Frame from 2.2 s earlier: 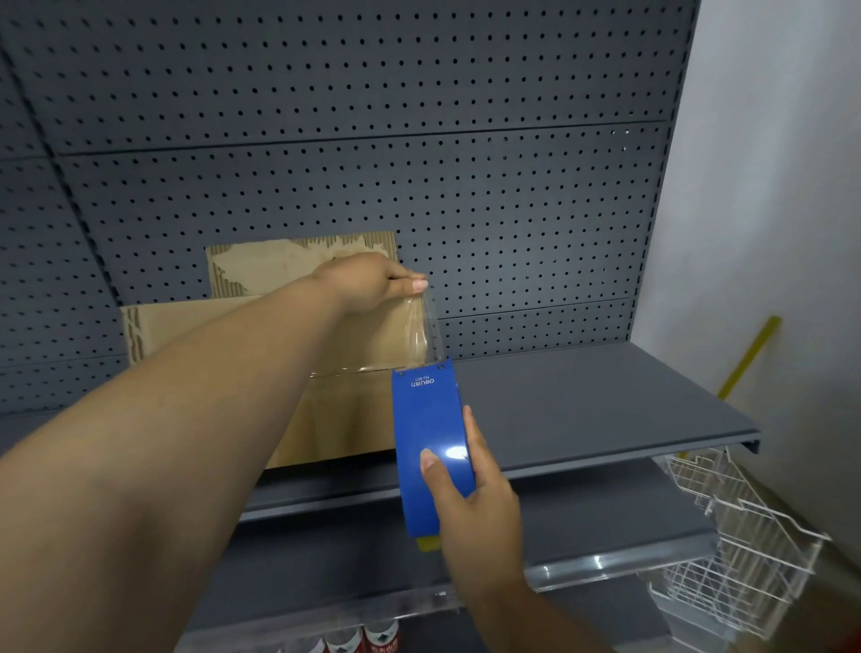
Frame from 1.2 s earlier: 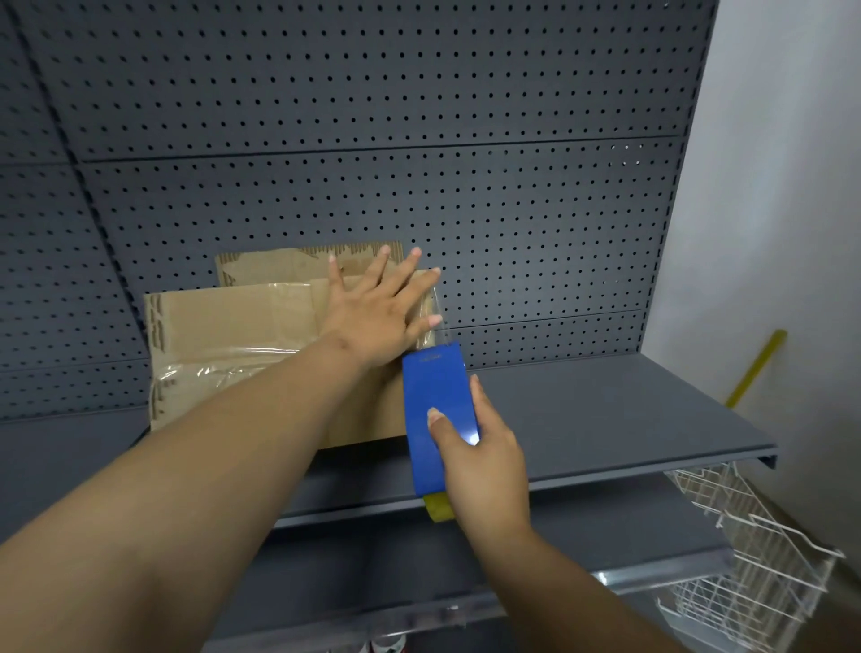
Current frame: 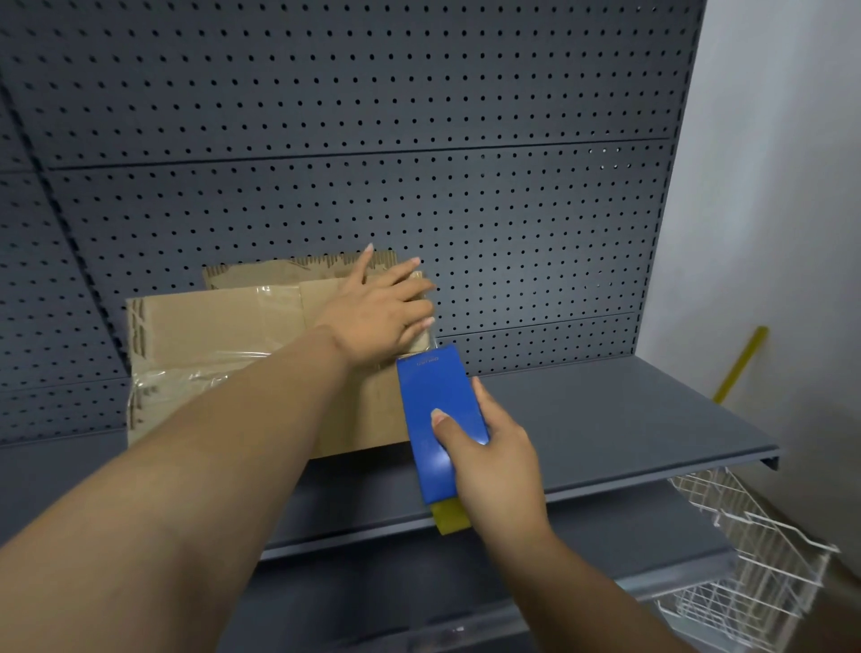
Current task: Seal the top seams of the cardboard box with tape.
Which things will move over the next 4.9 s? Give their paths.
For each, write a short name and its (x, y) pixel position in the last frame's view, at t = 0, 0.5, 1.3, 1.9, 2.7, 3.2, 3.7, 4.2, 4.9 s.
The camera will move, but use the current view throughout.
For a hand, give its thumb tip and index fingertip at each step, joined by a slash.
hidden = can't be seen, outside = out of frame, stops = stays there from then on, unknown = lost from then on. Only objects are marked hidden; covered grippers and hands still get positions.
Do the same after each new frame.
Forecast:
brown cardboard box: (269, 361) (265, 352) (286, 349) (279, 366) (288, 345) (289, 348) (286, 346) (278, 361) (278, 362)
blue tape dispenser: (444, 431) (446, 421) (488, 454) (481, 471) (508, 417) (511, 425) (545, 441) (541, 446) (506, 461)
left hand: (431, 317)/(420, 315) (438, 308)/(429, 312) (452, 298)/(448, 301) (433, 343)/(437, 349) (466, 290)/(443, 299) (452, 278)/(431, 291) (454, 270)/(431, 283) (451, 298)/(435, 289) (443, 326)/(440, 323)
right hand: (430, 410)/(456, 375) (437, 402)/(464, 366) (482, 441)/(500, 399) (476, 448)/(495, 406) (505, 391)/(511, 380) (506, 393)/(507, 367) (544, 406)/(535, 370) (529, 408)/(532, 385) (498, 432)/(505, 400)

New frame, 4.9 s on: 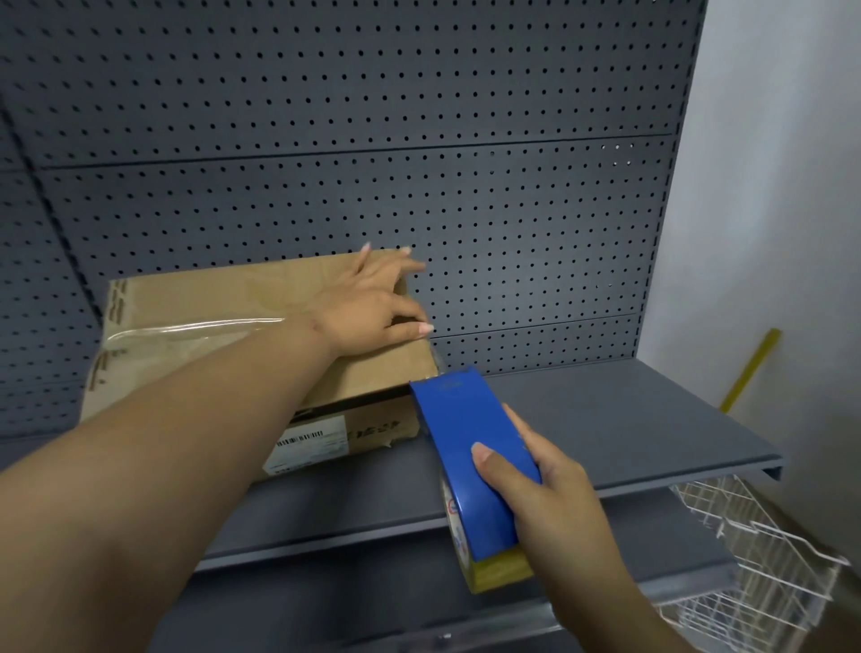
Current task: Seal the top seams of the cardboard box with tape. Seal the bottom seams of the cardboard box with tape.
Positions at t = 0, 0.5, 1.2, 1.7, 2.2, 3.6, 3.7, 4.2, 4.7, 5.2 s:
brown cardboard box: (258, 364) (259, 366) (258, 374) (262, 381) (267, 384) (268, 390) (273, 395) (280, 428) (301, 431) (301, 431)
blue tape dispenser: (476, 471) (471, 462) (482, 468) (458, 456) (525, 392) (543, 314) (536, 319) (465, 334) (110, 412) outside
left hand: (427, 328)/(426, 325) (433, 350)/(433, 347) (438, 324)/(427, 329) (437, 322)/(427, 328) (442, 332)/(458, 327) (419, 442)/(425, 438) (436, 460)/(432, 450) (418, 432)/(447, 427) outside/(83, 281) outside
right hand: (471, 440)/(476, 407) (466, 434)/(473, 404) (479, 449)/(486, 397) (446, 427)/(442, 412) (525, 364)/(543, 335) (561, 285)/(572, 244) (553, 293)/(566, 248) (485, 312)/(501, 259) (104, 418)/(180, 312) outside

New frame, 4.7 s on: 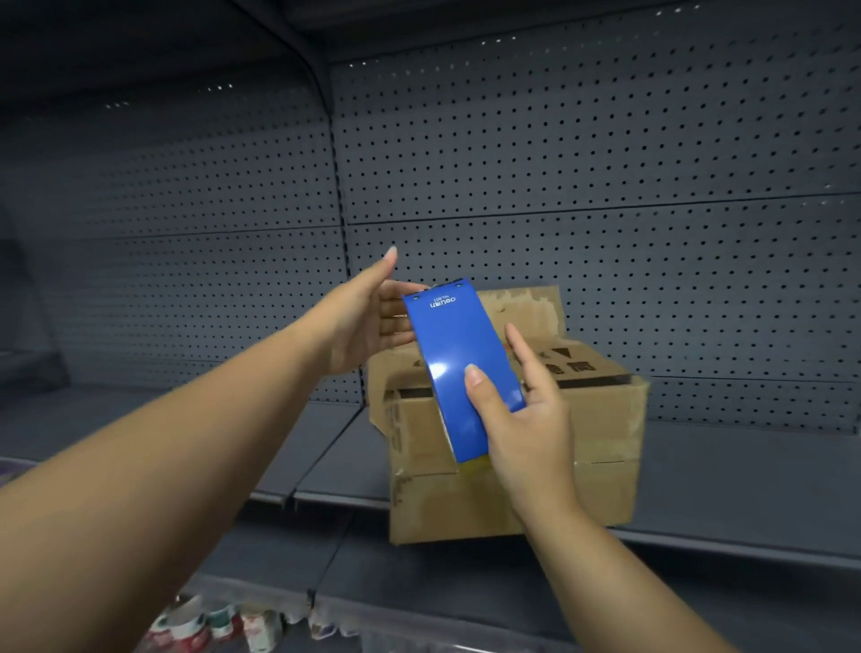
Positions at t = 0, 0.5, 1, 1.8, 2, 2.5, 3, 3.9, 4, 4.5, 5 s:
brown cardboard box: (518, 424) (518, 424) (518, 424) (518, 424) (518, 424) (518, 424) (518, 424) (505, 428) (505, 426) (510, 419) (502, 394)
blue tape dispenser: (464, 370) (331, 381) (326, 423) (352, 556) (351, 530) (367, 525) (377, 521) (380, 527) (380, 527) (384, 482) (374, 474)
left hand: (401, 254)/(430, 296) (329, 271)/(327, 308) (333, 322)/(334, 334) (356, 423)/(360, 427) (358, 402)/(356, 408) (379, 377)/(377, 386) (394, 385)/(389, 387) (408, 390)/(412, 381) (416, 401)/(414, 378) (420, 382)/(423, 366) (419, 332)/(413, 339)
right hand: (466, 372)/(503, 319) (324, 388)/(376, 339) (311, 437)/(372, 367) (326, 582)/(370, 516) (328, 548)/(347, 516) (355, 523)/(360, 531) (365, 516)/(369, 519) (368, 521)/(370, 532) (367, 519)/(369, 533) (373, 476)/(399, 450) (364, 466)/(408, 433)

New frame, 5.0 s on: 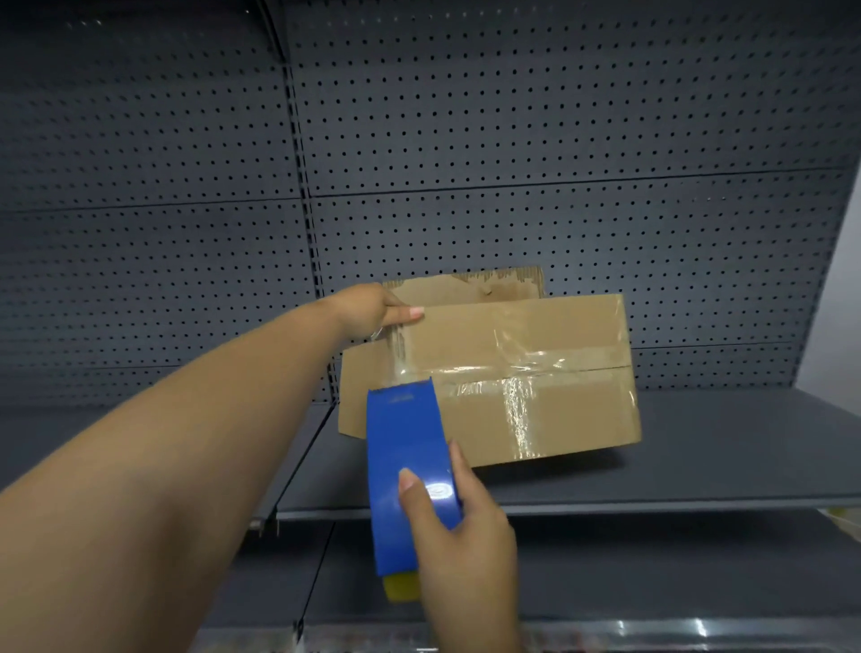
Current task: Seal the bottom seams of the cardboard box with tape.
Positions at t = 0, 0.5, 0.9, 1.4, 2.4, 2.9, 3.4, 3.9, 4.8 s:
brown cardboard box: (500, 377) (493, 361) (494, 354) (494, 360) (535, 359) (521, 355) (525, 358) (535, 357) (533, 362)
blue tape dispenser: (410, 481) (399, 443) (382, 418) (374, 421) (490, 423) (400, 375) (379, 368) (386, 357) (350, 381)
left hand: (423, 313)/(409, 322) (418, 291)/(403, 302) (410, 279)/(398, 294) (403, 288)/(401, 302) (449, 284)/(437, 316) (425, 266)/(412, 298) (413, 256)/(415, 298) (413, 259)/(428, 292) (452, 270)/(425, 303)
right hand: (403, 472)/(439, 428) (394, 423)/(421, 391) (374, 391)/(411, 368) (367, 393)/(403, 370) (477, 379)/(474, 374) (388, 332)/(399, 355) (368, 325)/(379, 343) (381, 314)/(386, 334) (340, 344)/(388, 323)

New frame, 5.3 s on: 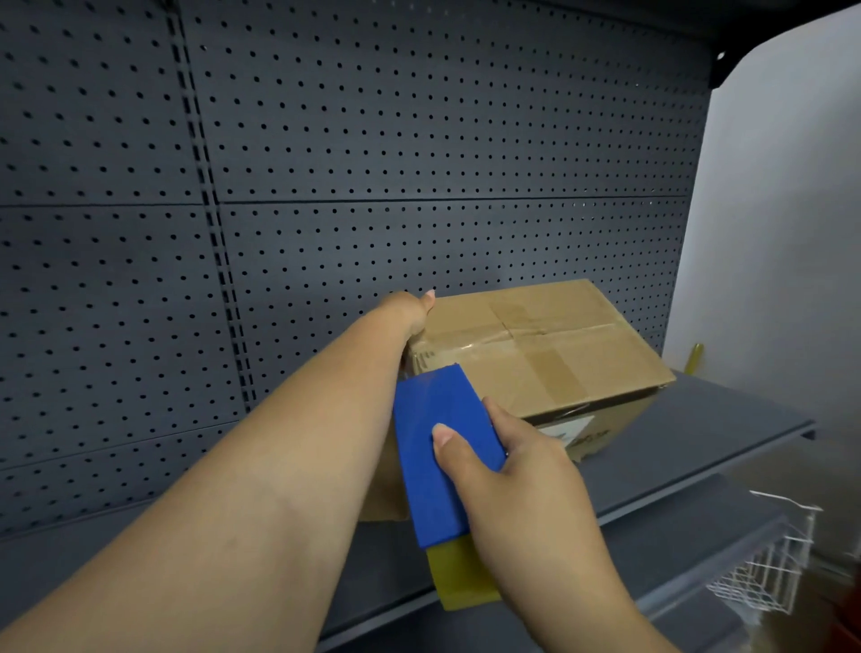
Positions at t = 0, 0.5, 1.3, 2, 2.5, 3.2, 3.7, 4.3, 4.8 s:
brown cardboard box: (531, 374) (524, 376) (524, 378) (527, 388) (525, 386) (523, 387) (515, 387) (518, 389) (521, 394)
blue tape dispenser: (448, 469) (439, 462) (437, 470) (428, 519) (432, 559) (425, 519) (424, 511) (434, 538) (446, 535)
left hand: (431, 293)/(403, 320) (397, 287)/(398, 314) (455, 302)/(425, 297) (435, 311)/(429, 301) (429, 309)/(414, 297) (453, 322)/(400, 314) (459, 332)/(401, 314) (453, 335)/(402, 315) (488, 360)/(406, 311)
right hand: (442, 415)/(460, 377) (432, 410)/(455, 367) (428, 422)/(438, 395) (420, 485)/(458, 427) (420, 521)/(470, 454) (411, 485)/(445, 436) (411, 484)/(444, 432) (431, 488)/(465, 415) (389, 522)/(451, 417)

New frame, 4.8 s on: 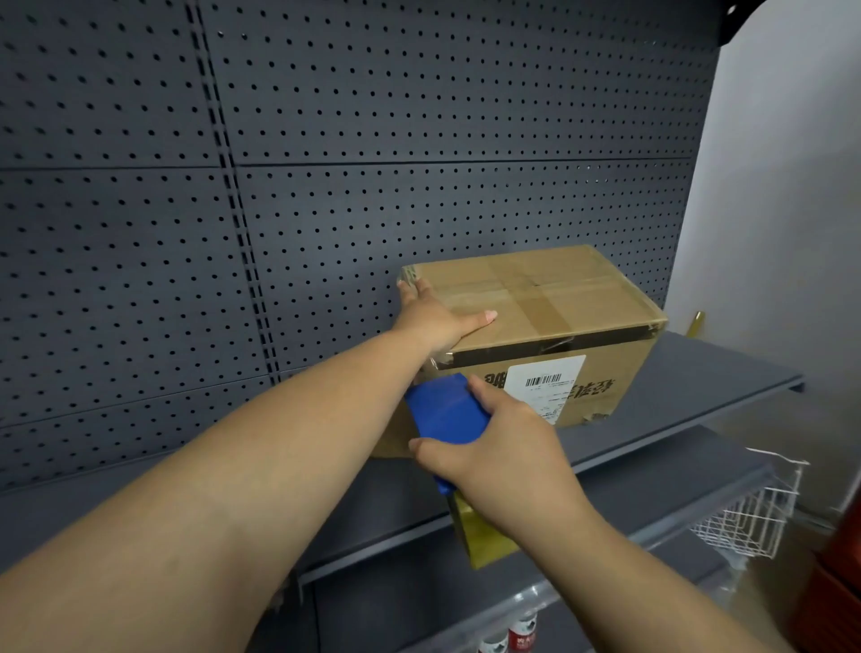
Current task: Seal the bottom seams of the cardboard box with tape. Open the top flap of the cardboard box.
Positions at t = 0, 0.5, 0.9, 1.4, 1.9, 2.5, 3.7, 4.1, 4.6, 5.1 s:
brown cardboard box: (525, 343) (528, 343) (531, 341) (529, 339) (528, 334) (528, 360) (618, 360) (589, 354) (570, 357) (582, 357)
blue tape dispenser: (460, 451) (447, 462) (467, 459) (461, 461) (548, 436) (609, 394) (760, 246) (715, 264) (651, 327) (635, 351)
left hand: (495, 312)/(416, 269) (497, 318)/(415, 272) (501, 323)/(419, 273) (501, 323)/(419, 274) (481, 307)/(421, 273) (498, 389)/(438, 348) (651, 281)/(626, 250) (659, 286)/(626, 294) (638, 293)/(606, 288) (638, 292)/(609, 286)
right hand: (411, 437)/(463, 355) (406, 450)/(450, 375) (426, 448)/(467, 370) (433, 454)/(472, 380) (507, 433)/(537, 348) (586, 418)/(625, 314) (767, 247)/(770, 196) (715, 269)/(741, 222) (648, 333)/(647, 303) (635, 362)/(624, 328)

